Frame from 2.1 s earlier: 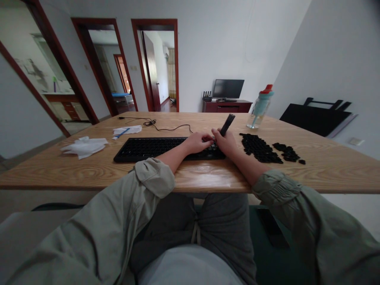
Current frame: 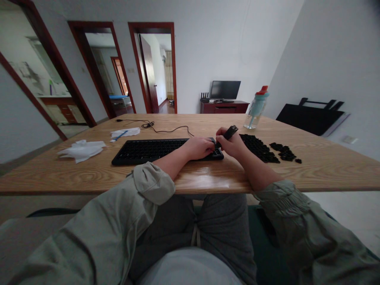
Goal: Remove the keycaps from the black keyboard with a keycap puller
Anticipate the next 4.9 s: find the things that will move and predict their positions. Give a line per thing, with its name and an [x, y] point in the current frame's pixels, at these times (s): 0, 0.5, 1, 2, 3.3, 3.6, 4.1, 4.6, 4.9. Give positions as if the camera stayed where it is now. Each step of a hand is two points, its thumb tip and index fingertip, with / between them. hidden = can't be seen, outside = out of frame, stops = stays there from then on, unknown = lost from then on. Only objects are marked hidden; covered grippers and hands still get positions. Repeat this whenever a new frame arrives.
black keycap puller: [227, 134] [228, 138] [226, 133] [218, 129] [219, 128] [221, 129] [220, 128] stops

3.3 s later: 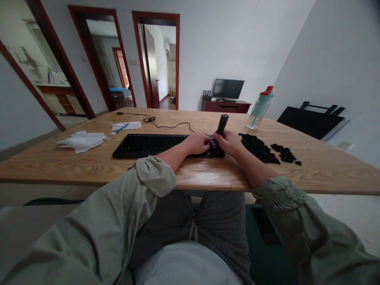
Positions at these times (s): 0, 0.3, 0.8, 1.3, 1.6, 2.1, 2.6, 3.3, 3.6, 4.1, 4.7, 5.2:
black keycap puller: [221, 126] [224, 127] [223, 126] [223, 126] [221, 126] [224, 128] [223, 126] [226, 138] [225, 136] [224, 137] [216, 146] [219, 146]
right hand: [214, 135]/[216, 140] [216, 132]/[216, 139] [214, 133]/[215, 142] [213, 132]/[215, 141] [212, 130]/[213, 141] [214, 131]/[215, 141] [213, 132]/[215, 141] [211, 138]/[214, 139] [208, 135]/[211, 137] [208, 134]/[210, 135] [219, 146]/[218, 148] [220, 149]/[214, 148]

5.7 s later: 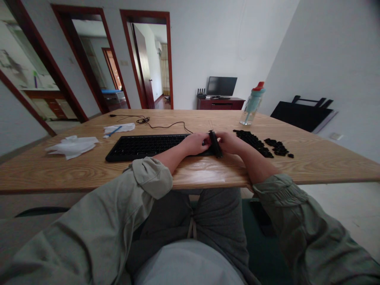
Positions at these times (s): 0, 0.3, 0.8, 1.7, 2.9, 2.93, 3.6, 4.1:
black keycap puller: [215, 143] [215, 142] [212, 144] [207, 144] [218, 143] [219, 142] [213, 139] [216, 145]
right hand: [214, 145]/[207, 143] [213, 144]/[209, 139] [212, 145]/[209, 141] [209, 140]/[212, 142] [212, 141]/[214, 143] [212, 141]/[214, 143] [205, 138]/[205, 141] [212, 142]/[212, 144]

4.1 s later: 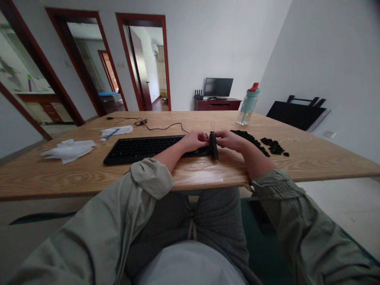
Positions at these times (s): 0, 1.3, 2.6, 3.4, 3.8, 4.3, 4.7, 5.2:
black keycap puller: [214, 146] [212, 140] [172, 131] stops
left hand: [208, 145]/[205, 144] [208, 144]/[207, 144] [171, 129]/[170, 130] stops
right hand: [209, 143]/[209, 145] [203, 137]/[208, 141] [207, 149]/[203, 142] [207, 150]/[201, 140] [209, 142]/[210, 144] [206, 142]/[209, 146] [200, 143]/[208, 143] [201, 147]/[208, 144]

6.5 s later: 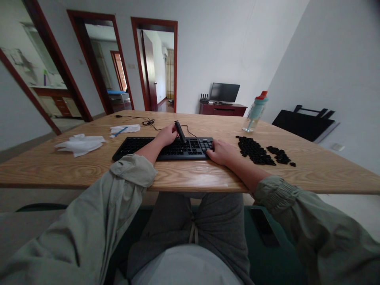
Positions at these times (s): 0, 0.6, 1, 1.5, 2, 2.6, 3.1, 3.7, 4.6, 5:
black keycap puller: [180, 132] [180, 132] [180, 132] [180, 132] [181, 132] [181, 131] [191, 132] [230, 131] [233, 131] [229, 129]
left hand: [177, 132]/[178, 132] [177, 132]/[178, 132] [177, 132]/[178, 132] [177, 132]/[178, 132] [178, 132]/[178, 133] [178, 131]/[178, 133] [189, 128]/[188, 130] [212, 136]/[210, 138] [208, 145]/[208, 146] [208, 145]/[209, 146]
right hand: [208, 150]/[212, 148] [209, 148]/[211, 148] [210, 148]/[212, 147] [218, 141]/[214, 148] [210, 142]/[212, 147] [208, 144]/[211, 148] [215, 139]/[215, 128] [220, 128]/[217, 130] [220, 137]/[219, 140] [219, 134]/[218, 138]

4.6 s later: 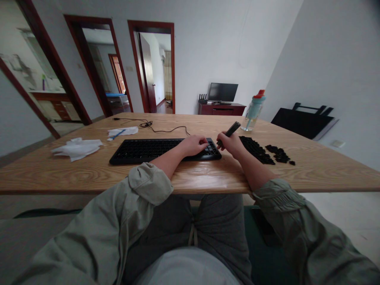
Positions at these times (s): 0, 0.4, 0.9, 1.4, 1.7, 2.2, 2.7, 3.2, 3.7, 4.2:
black keycap puller: [230, 131] [227, 130] [218, 127] [218, 130] [216, 130] [216, 131] [216, 130] [215, 131] [223, 129] [224, 134]
left hand: [206, 146]/[206, 147] [207, 146]/[207, 147] [209, 147]/[209, 148] [208, 150]/[209, 151] [211, 151]/[211, 149] [211, 151]/[209, 150] [210, 151]/[210, 150] [210, 152]/[211, 148] [210, 151]/[211, 151] [207, 140]/[206, 138]
right hand: [218, 138]/[217, 141] [217, 134]/[216, 139] [210, 132]/[212, 140] [208, 134]/[212, 143] [206, 134]/[210, 143] [214, 144]/[212, 141] [208, 141]/[207, 143] [207, 136]/[209, 144] [212, 132]/[215, 141] [216, 136]/[213, 136]

